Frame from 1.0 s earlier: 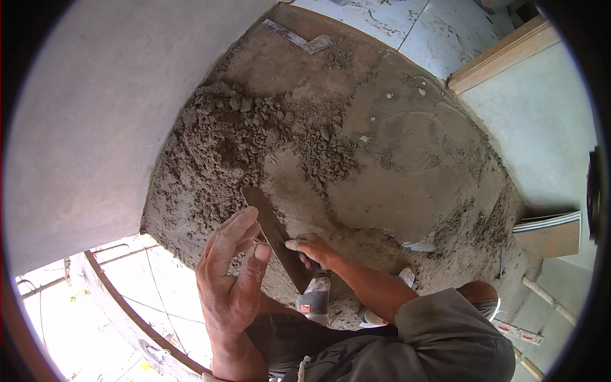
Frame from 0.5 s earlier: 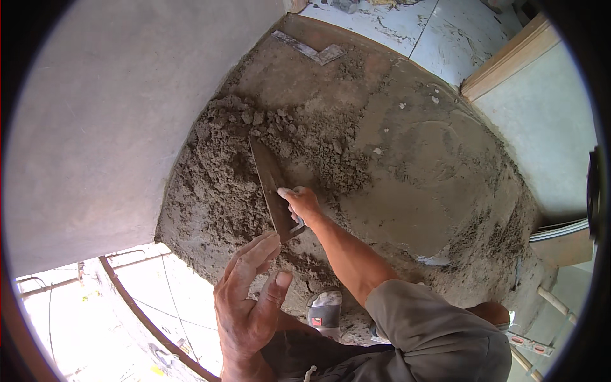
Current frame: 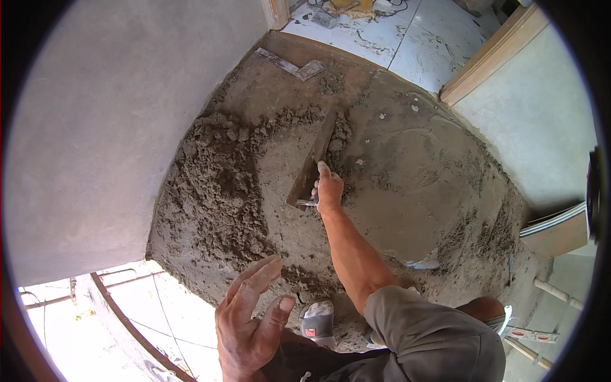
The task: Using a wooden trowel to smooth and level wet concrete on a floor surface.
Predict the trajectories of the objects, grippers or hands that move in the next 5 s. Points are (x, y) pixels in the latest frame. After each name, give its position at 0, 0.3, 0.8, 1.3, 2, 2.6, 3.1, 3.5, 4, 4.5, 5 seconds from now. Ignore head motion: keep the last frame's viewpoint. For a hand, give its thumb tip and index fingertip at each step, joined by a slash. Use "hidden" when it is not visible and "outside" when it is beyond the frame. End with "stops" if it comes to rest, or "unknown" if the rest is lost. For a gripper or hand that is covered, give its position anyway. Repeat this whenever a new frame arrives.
long flat hand trowel: (312, 162) (296, 196) (384, 149) (353, 210) (375, 158) (371, 156) (381, 161) (357, 201) (391, 125) (399, 138) (383, 158)
left hand: (294, 296)/(270, 263) (301, 287)/(280, 255) (328, 268)/(309, 237) (334, 266)/(319, 235) (309, 294)/(283, 261) (340, 269)/(323, 238) (308, 299)/(285, 269) (333, 278)/(318, 246) (348, 256)/(322, 233) (325, 283)/(303, 252) (325, 285)/(306, 253)
right hand: (322, 162)/(319, 175) (306, 200)/(311, 207) (386, 158)/(399, 158) (371, 218)/(381, 207) (386, 167)/(397, 164) (380, 164)/(391, 159) (388, 168)/(399, 167) (365, 216)/(377, 207) (396, 133)/(406, 133) (403, 141)/(412, 148) (389, 177)/(401, 175)

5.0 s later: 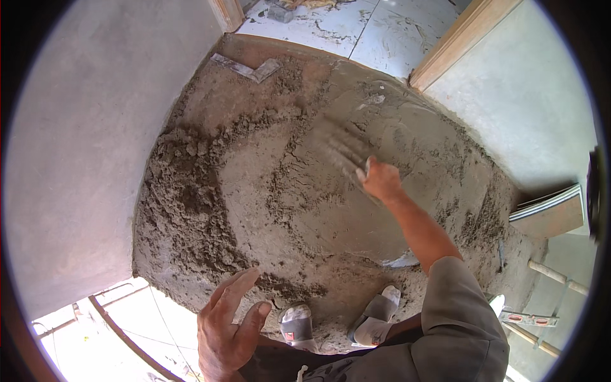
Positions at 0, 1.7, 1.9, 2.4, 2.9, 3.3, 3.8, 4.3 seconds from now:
long flat hand trowel: (349, 158) (356, 208) (379, 152) (386, 148) (371, 105) (369, 120) (340, 105) (402, 134)
left hand: (267, 305)/(249, 275) (206, 295)/(202, 263) (253, 294)/(229, 264) (293, 290)/(264, 260) (341, 236)/(331, 190) (272, 203)/(277, 165) (226, 181)/(233, 153) (221, 181)/(233, 157)
right hand: (356, 177)/(370, 173) (373, 220)/(385, 216) (384, 149)/(394, 160) (393, 152)/(401, 160) (371, 115)/(382, 122) (373, 118)/(371, 134) (343, 104)/(349, 117) (400, 132)/(404, 147)

